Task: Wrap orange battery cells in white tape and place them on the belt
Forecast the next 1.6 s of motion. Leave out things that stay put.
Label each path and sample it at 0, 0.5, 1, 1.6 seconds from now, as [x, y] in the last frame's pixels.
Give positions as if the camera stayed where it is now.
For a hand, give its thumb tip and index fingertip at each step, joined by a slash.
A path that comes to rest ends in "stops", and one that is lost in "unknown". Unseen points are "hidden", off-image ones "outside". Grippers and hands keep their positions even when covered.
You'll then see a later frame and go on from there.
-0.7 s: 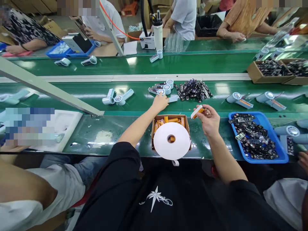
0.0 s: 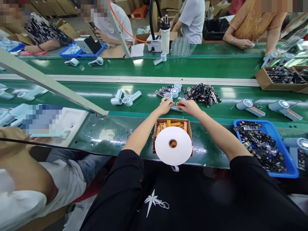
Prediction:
white tape roll: [173, 145] [173, 145] [167, 138] [144, 136]
orange battery cell with white tape: [180, 105] [180, 108] [185, 111] [185, 111]
light blue handheld fan housing: [174, 107] [175, 108] [179, 111] [179, 111]
left hand: [172, 104]/[174, 105] [171, 102]/[173, 102] [164, 157]/[167, 141] [154, 157]/[143, 139]
right hand: [179, 106]/[177, 104] [180, 110]/[178, 108] [201, 147]/[195, 143] [181, 150]/[178, 141]

